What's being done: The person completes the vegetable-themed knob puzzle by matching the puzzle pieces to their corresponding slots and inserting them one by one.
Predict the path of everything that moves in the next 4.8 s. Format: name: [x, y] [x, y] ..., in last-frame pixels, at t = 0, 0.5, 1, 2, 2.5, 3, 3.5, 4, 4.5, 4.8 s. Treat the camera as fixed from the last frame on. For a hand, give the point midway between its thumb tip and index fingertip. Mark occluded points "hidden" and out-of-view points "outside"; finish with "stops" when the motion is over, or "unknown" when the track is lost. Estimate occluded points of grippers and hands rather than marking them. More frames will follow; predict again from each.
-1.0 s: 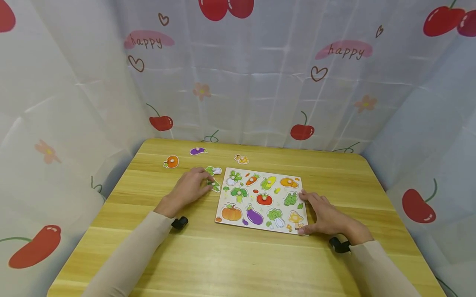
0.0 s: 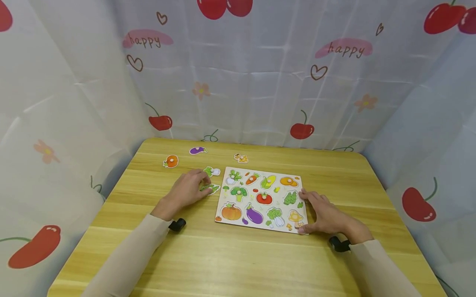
green pea pod puzzle piece: [211, 188] [211, 189] [209, 190] [239, 185] [263, 187] [278, 194] [289, 197] stops
left hand: [213, 188] [212, 190] [211, 190] [242, 185] [265, 189] [281, 194] [290, 197] [293, 197] stops

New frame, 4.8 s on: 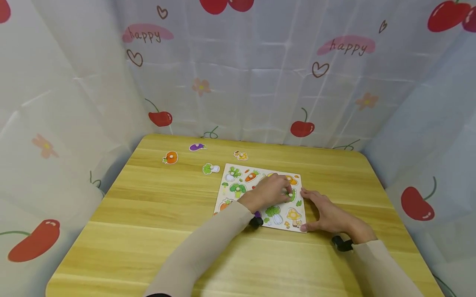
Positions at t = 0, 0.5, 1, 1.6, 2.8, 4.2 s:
left hand: [293, 198] [292, 198] [291, 198] [280, 195] [230, 172] [180, 163]

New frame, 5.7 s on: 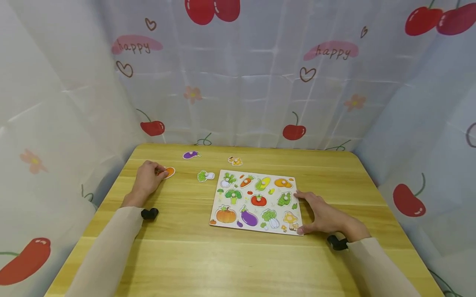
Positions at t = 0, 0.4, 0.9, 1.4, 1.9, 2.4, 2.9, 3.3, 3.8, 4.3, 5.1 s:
orange pumpkin puzzle piece: [169, 172] [173, 172] [185, 173] [201, 182] [216, 194] [222, 205] [225, 212] [227, 214] stops
left hand: [169, 173] [173, 172] [186, 175] [202, 183] [217, 196] [223, 206] [226, 211] [228, 214] stops

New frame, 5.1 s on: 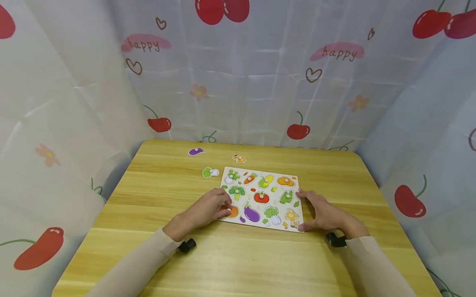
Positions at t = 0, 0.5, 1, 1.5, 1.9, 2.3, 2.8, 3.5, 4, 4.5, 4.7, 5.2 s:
purple eggplant puzzle piece: [196, 152] [196, 152] [196, 152] [196, 152] [196, 152] [198, 152] [200, 151] [194, 163] [193, 165] [194, 165] [195, 166] [200, 170]
left hand: [233, 211] [233, 211] [233, 212] [228, 197] [217, 175] [207, 158] [204, 156] [196, 161] [195, 163] [195, 163] [197, 164] [201, 168]

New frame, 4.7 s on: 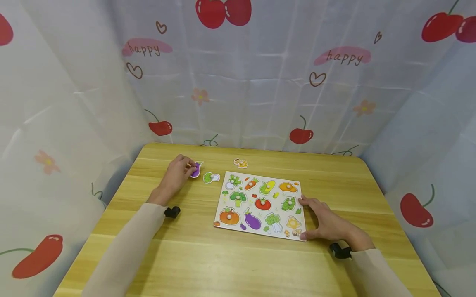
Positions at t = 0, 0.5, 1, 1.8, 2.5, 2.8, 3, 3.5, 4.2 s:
purple eggplant puzzle piece: [196, 171] [200, 175] [205, 179] [213, 191] [225, 201] [230, 206] [234, 210] [244, 217] [250, 222]
left hand: [197, 168] [202, 173] [207, 179] [217, 188] [229, 199] [234, 204] [238, 207] [246, 214] [251, 219]

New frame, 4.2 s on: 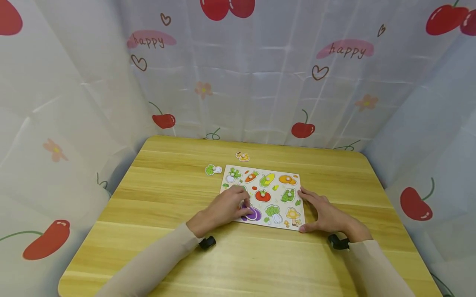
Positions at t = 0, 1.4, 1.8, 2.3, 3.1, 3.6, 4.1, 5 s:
left hand: [252, 211] [254, 212] [254, 212] [254, 212] [254, 211] [253, 206] [244, 195] [224, 171]

